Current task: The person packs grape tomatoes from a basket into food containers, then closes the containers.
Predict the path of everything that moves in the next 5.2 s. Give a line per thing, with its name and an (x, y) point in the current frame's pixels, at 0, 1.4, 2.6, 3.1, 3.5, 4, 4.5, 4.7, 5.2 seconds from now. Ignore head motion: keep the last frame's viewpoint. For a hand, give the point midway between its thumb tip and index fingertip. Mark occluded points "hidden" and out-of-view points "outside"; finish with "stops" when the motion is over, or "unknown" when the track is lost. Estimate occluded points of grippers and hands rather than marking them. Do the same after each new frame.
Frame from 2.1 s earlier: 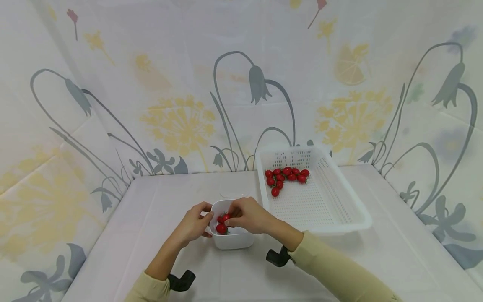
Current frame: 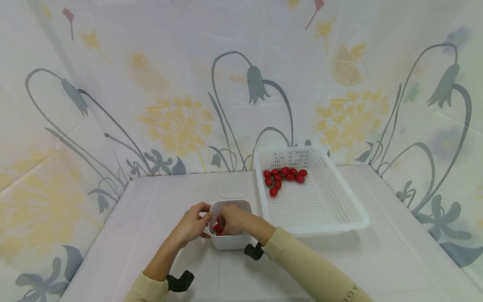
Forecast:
right hand: (223, 232) (265, 197) (282, 189) (279, 191) (278, 193) (275, 193) stops

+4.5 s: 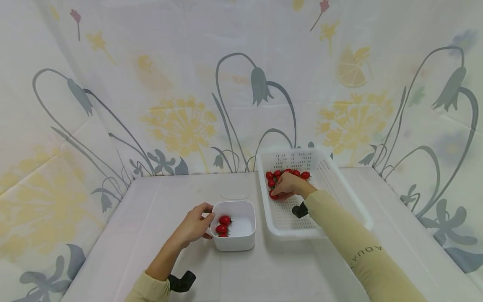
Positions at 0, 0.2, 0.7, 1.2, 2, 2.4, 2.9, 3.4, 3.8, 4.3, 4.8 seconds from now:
red grape tomato: (275, 195) (275, 194) (274, 193) (275, 192) (273, 193) (266, 194) (249, 200) (235, 209) (228, 215) stops
right hand: (274, 194) (274, 194) (275, 192) (276, 192) (276, 193) (268, 195) (253, 201) (238, 211) (232, 215) stops

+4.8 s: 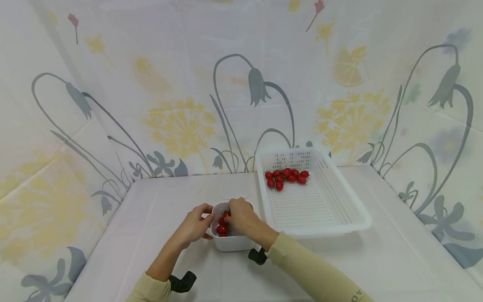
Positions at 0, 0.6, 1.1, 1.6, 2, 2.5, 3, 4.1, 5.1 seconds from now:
red grape tomato: (227, 216) hidden hidden (235, 229) stops
right hand: (230, 217) (233, 217) (233, 216) (238, 209) (250, 208) (273, 191) (292, 180) (294, 183) (283, 187)

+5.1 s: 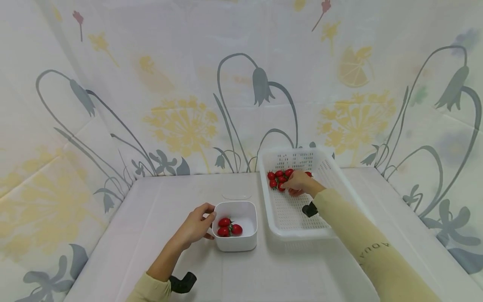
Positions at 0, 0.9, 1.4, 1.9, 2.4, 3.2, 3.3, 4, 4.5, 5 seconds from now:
red grape tomato: (281, 187) (283, 188) (282, 186) (282, 183) (284, 181) (282, 183) (281, 184) (263, 195) (247, 205) (240, 210)
right hand: (285, 188) (283, 188) (282, 188) (283, 186) (285, 181) (283, 184) (282, 186) (265, 197) (250, 206) (242, 211)

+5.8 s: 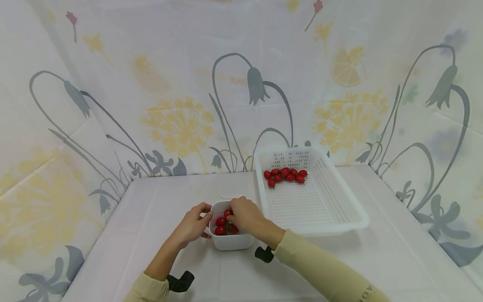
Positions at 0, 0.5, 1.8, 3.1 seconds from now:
red grape tomato: (228, 215) (228, 219) (237, 221) (237, 221)
right hand: (231, 216) (231, 216) (251, 204) (302, 172)

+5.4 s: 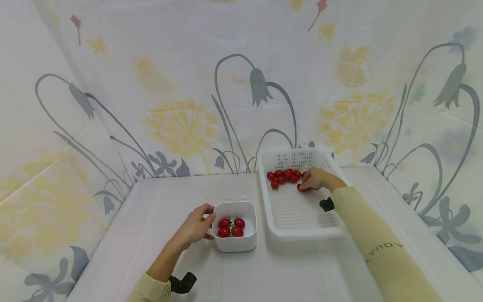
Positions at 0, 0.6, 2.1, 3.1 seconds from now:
red grape tomato: (302, 187) (293, 191) (275, 200) (257, 208)
right hand: (303, 187) (294, 191) (277, 200) (260, 209)

